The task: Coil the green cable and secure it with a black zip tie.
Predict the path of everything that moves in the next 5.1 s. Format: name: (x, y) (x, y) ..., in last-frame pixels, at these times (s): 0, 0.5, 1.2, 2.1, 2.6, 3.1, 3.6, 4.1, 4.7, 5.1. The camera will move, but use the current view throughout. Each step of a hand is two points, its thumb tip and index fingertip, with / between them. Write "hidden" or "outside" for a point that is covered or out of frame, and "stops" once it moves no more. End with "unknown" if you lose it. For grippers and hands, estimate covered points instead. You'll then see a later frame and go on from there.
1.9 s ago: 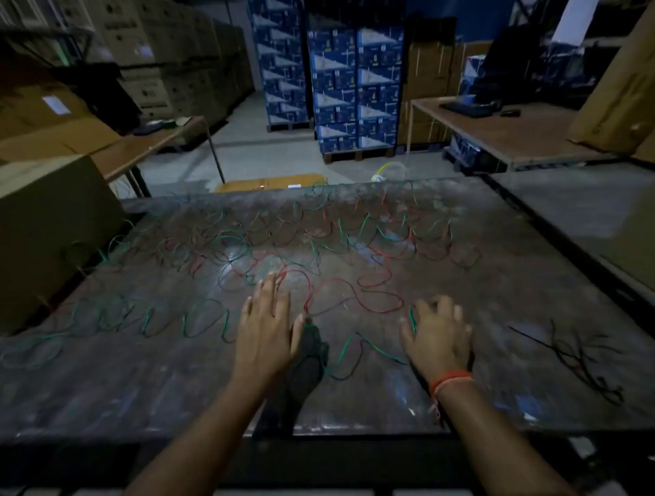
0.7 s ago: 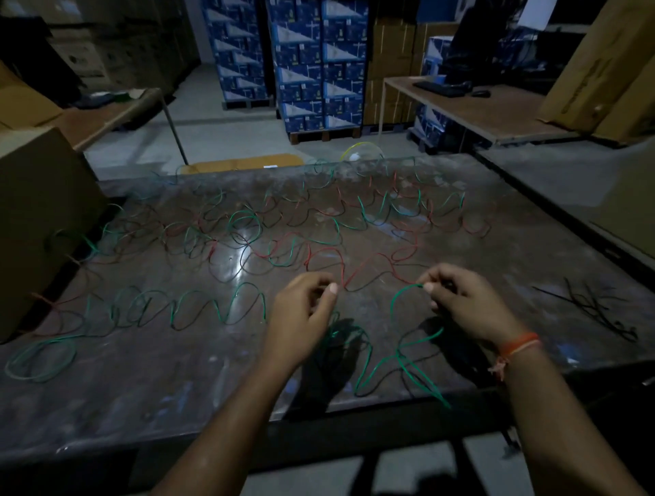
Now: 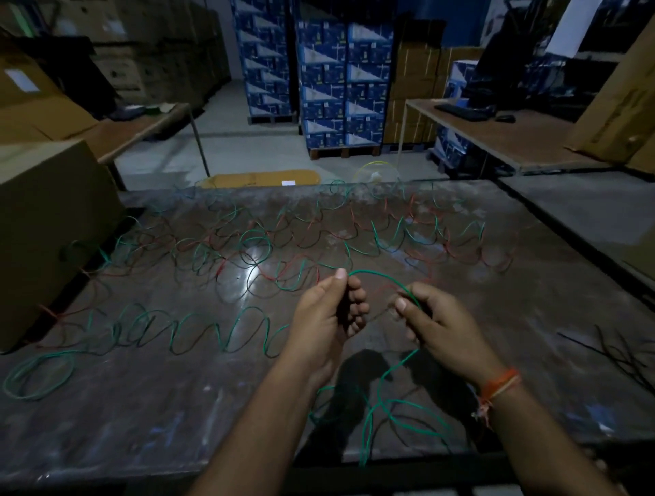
green cable: (384, 378) (415, 331) (374, 377) (237, 335) (254, 370) outside outside (358, 468) outside outside
left hand: (347, 270)/(361, 284) (335, 273)/(352, 264) (315, 300)/(332, 290) (164, 326)/(160, 344) (193, 390)/(186, 415) outside outside outside outside outside
right hand: (397, 302)/(393, 309) (414, 337)/(414, 343) (431, 358)/(444, 374) (276, 341)/(280, 348) (291, 398)/(292, 414) outside outside (423, 484)/(408, 475) outside (380, 487)/outside

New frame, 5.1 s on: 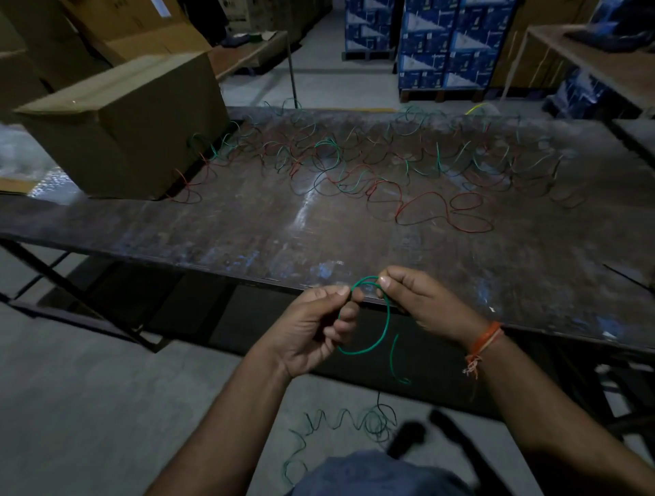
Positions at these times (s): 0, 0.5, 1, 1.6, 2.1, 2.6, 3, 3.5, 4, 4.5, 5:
green cable: (364, 313) (366, 322) (359, 308) (355, 318) (294, 289) (341, 334) (350, 316) (355, 324) (359, 330) (361, 330) (299, 284)
left hand: (351, 292)/(364, 299) (354, 296)/(373, 317) (357, 305)/(362, 319) (341, 307)/(333, 316) (269, 276)/(262, 279) (334, 297)/(345, 319) (338, 300)/(340, 317) (350, 307)/(365, 321) (343, 313)/(337, 316) (349, 308)/(349, 321) (283, 270)/(280, 271)
right hand: (378, 279)/(381, 299) (374, 285)/(378, 301) (381, 273)/(379, 283) (378, 299)/(372, 309) (375, 362)/(377, 361) (364, 336)/(352, 326) (370, 289)/(356, 279) (375, 307)/(347, 292) (373, 309)/(360, 302) (375, 303)/(376, 300) (404, 325)/(405, 318)

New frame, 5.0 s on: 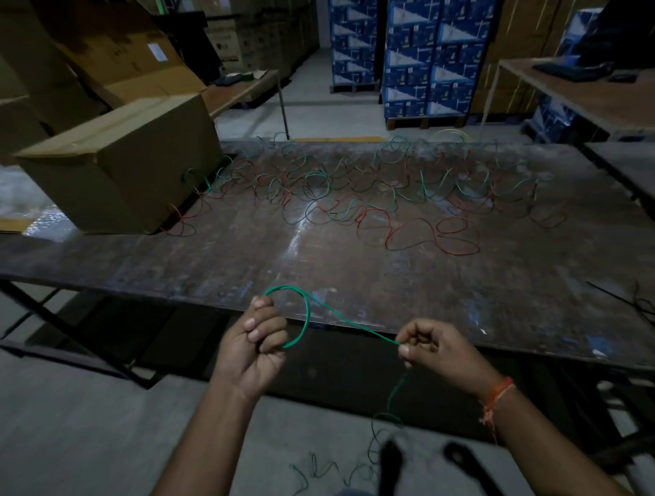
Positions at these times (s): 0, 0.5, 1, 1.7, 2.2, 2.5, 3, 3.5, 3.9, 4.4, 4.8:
green cable: (292, 315) (339, 332) (345, 341) (354, 345) (311, 317) (321, 314) (346, 331) (352, 337) (309, 315) (325, 319) (355, 336)
left hand: (276, 303)/(272, 304) (328, 304)/(340, 325) (323, 317)/(325, 334) (336, 321)/(328, 337) (290, 298)/(285, 311) (303, 287)/(313, 303) (329, 307)/(334, 324) (336, 313)/(342, 326) (293, 298)/(286, 300) (309, 293)/(328, 305) (335, 312)/(349, 327)
right hand: (397, 351)/(397, 345) (348, 328)/(340, 321) (351, 317)/(335, 310) (370, 327)/(368, 313) (409, 326)/(412, 331) (364, 345)/(362, 346) (355, 304)/(346, 293) (354, 303)/(354, 312) (401, 320)/(400, 318) (357, 330)/(357, 330) (352, 295)/(351, 289)

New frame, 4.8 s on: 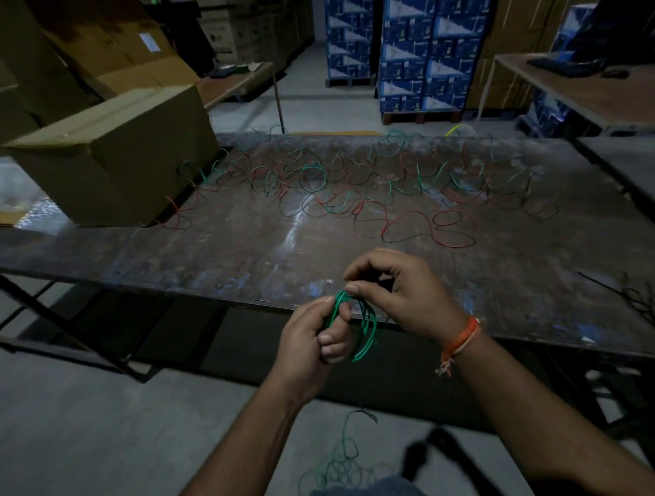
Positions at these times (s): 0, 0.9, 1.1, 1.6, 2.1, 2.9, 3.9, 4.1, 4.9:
green cable: (353, 323) (337, 316) (301, 303) (309, 305) (345, 318) (279, 298) (292, 295) (296, 302) (339, 324)
left hand: (334, 300)/(348, 314) (313, 297)/(307, 304) (280, 292)/(272, 297) (294, 284)/(306, 294) (322, 296)/(329, 311) (254, 279)/(269, 286) (267, 283)/(268, 291) (270, 287)/(275, 296) (336, 295)/(330, 322)
right hand: (350, 283)/(349, 278) (356, 313)/(345, 303) (384, 339)/(379, 328) (348, 324)/(341, 321) (352, 279)/(346, 288) (358, 359)/(355, 358) (365, 355)/(363, 350) (379, 325)/(381, 330) (355, 314)/(344, 313)

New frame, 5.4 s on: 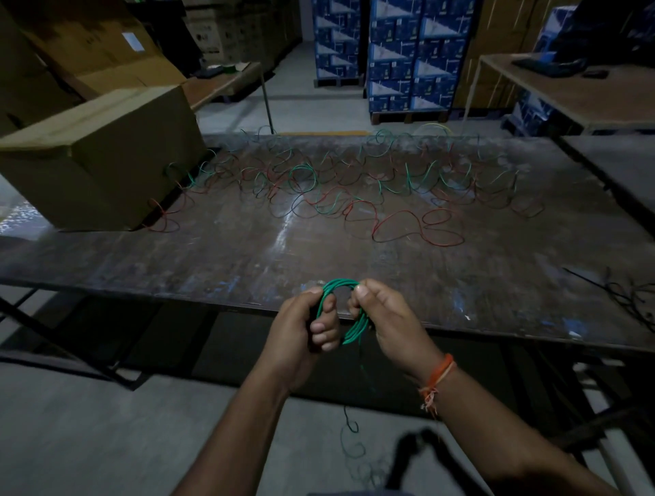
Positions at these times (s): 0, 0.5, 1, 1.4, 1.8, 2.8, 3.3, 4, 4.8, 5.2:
green cable: (343, 310) (344, 307) (338, 296) (348, 314) (345, 307) (295, 301) (333, 319) (348, 320) (331, 314) (292, 302)
left hand: (323, 289)/(328, 307) (325, 279)/(324, 292) (316, 272)/(314, 286) (324, 285)/(323, 300) (322, 280)/(319, 295) (275, 279)/(282, 284) (328, 305)/(332, 323) (327, 294)/(332, 311) (311, 290)/(305, 304) (263, 287)/(267, 294)
right hand: (355, 288)/(351, 308) (354, 289)/(352, 308) (367, 358)/(364, 368) (385, 378)/(382, 384) (387, 364)/(385, 367) (369, 345)/(364, 347) (366, 311)/(361, 307) (360, 294)/(354, 317) (362, 303)/(366, 330) (390, 343)/(384, 338)

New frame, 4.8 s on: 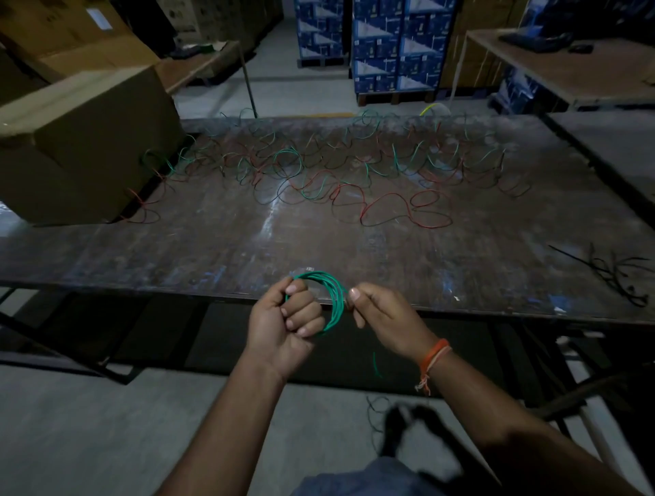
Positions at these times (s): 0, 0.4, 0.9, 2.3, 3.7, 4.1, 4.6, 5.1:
green cable: (319, 301) (279, 290) (318, 314) (350, 329) (314, 325) (344, 319) (351, 327) (346, 330)
left hand: (298, 278)/(291, 292) (248, 276)/(252, 283) (310, 289)/(323, 314) (335, 303)/(333, 322) (298, 290)/(312, 328) (341, 308)/(340, 326) (330, 298)/(337, 322) (335, 306)/(340, 329)
right hand: (351, 289)/(355, 315) (380, 327)/(373, 323) (339, 329)/(331, 322) (356, 295)/(349, 321) (326, 307)/(322, 304) (353, 290)/(349, 287) (359, 289)/(345, 312) (366, 290)/(359, 326)

